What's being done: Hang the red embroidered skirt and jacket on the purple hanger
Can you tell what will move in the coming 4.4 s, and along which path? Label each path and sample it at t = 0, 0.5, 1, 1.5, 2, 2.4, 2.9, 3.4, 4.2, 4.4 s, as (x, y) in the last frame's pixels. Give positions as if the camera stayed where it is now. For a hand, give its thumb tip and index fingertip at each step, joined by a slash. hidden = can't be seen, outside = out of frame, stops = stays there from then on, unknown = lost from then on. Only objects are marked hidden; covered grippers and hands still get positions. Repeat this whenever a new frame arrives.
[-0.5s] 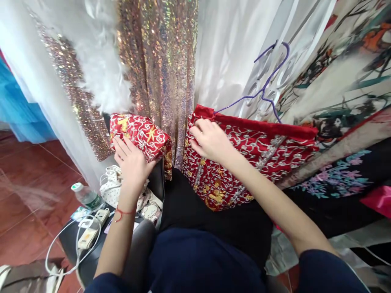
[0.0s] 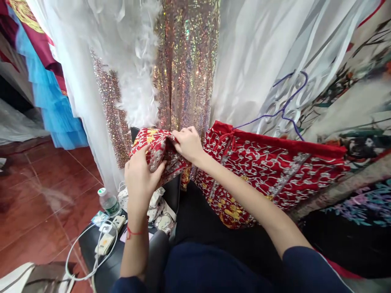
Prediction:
red and gold embroidered jacket: (160, 153) (207, 177) (189, 150) (193, 150) (196, 150) (196, 150) (198, 150) (211, 151) (229, 149) (230, 151)
left hand: (162, 162)/(150, 148) (179, 160)/(174, 161) (191, 107)/(190, 107) (216, 101)/(206, 104) (230, 100)/(214, 103) (227, 102)/(209, 97) (224, 108)/(217, 109) (241, 113)/(244, 118) (273, 108)/(271, 114) (268, 106)/(266, 110)
right hand: (172, 139)/(171, 140) (228, 127)/(226, 134) (220, 122)/(216, 120) (211, 126)/(214, 122) (219, 114)/(216, 117) (225, 107)/(221, 110) (232, 113)/(228, 114) (307, 112)/(300, 120) (280, 132)/(284, 138) (285, 138)/(280, 141)

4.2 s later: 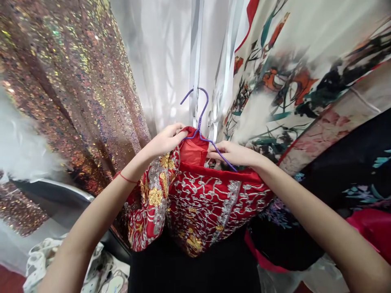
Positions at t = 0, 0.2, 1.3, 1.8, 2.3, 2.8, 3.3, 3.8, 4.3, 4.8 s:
red and gold embroidered jacket: (156, 189) (157, 191) (158, 166) (133, 180) (123, 196) (134, 202) (136, 178) (183, 162) (167, 185) (184, 180)
right hand: (202, 158)/(209, 162) (205, 168)/(206, 166) (232, 153)/(234, 163) (227, 157)/(232, 164) (235, 154)/(239, 160) (250, 170)/(256, 177) (258, 160)/(263, 167) (335, 157)/(340, 172) (284, 196)/(287, 202) (321, 192)/(316, 200)

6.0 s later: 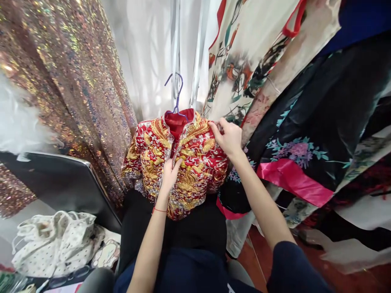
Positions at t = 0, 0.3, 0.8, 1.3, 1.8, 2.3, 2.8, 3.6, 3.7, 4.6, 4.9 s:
red and gold embroidered jacket: (176, 161) (177, 164) (175, 169) (170, 160) (174, 161) (179, 156) stops
left hand: (181, 159)/(177, 168) (173, 168)/(169, 175) (149, 147)/(142, 140) (140, 120)/(137, 129) (139, 156)/(141, 154) (158, 192)/(159, 193) (162, 196)/(164, 195) (164, 198)/(166, 197) (165, 198)/(167, 198) (171, 203)/(171, 201) (170, 203)/(170, 197)
right hand: (209, 124)/(214, 131) (201, 145)/(210, 145) (177, 142)/(172, 139) (194, 115)/(192, 110) (184, 172)/(183, 172) (184, 197)/(183, 198) (173, 195)/(173, 196) (174, 200)/(173, 199) stops

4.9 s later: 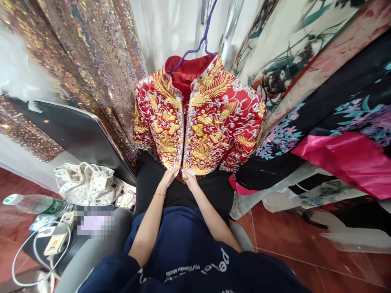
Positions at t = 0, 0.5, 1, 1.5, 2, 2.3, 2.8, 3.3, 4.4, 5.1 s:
red and gold embroidered jacket: (192, 120) (190, 120) (191, 121) (193, 121) (192, 122) (193, 121) (192, 124) (191, 122) (191, 107) (193, 100)
left hand: (179, 168)/(180, 163) (180, 168)/(180, 162) (181, 168)/(180, 163) (181, 166)/(181, 166) (178, 165)/(180, 165) (179, 166)/(180, 166) (179, 164)/(179, 163) (181, 155)/(178, 153) (164, 114)/(165, 118) (137, 74)/(135, 78)
right hand: (184, 167)/(183, 166) (184, 167)/(183, 166) (182, 168)/(184, 165) (184, 167)/(183, 166) (180, 169)/(180, 170) (182, 169)/(181, 168) (182, 151)/(180, 156) (183, 138)/(181, 142) (181, 95)/(180, 107) (247, 84)/(250, 88)

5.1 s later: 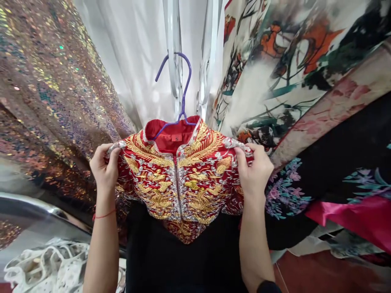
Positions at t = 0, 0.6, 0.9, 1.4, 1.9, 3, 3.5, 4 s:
red and gold embroidered jacket: (182, 173) (180, 176) (181, 179) (182, 182) (178, 177) (180, 176) (187, 175) (189, 175)
left hand: (117, 147)/(116, 148) (123, 156)/(119, 160) (128, 171)/(125, 171) (121, 193)/(115, 191) (142, 166)/(117, 150) (160, 156)/(150, 145) (179, 193)/(173, 207) (175, 197)/(174, 206)
right hand: (237, 148)/(240, 147) (228, 163)/(238, 150) (232, 163)/(244, 155) (232, 158)/(246, 143) (219, 172)/(226, 163) (178, 182)/(180, 195) (178, 198)/(181, 210) (179, 200)/(181, 209)

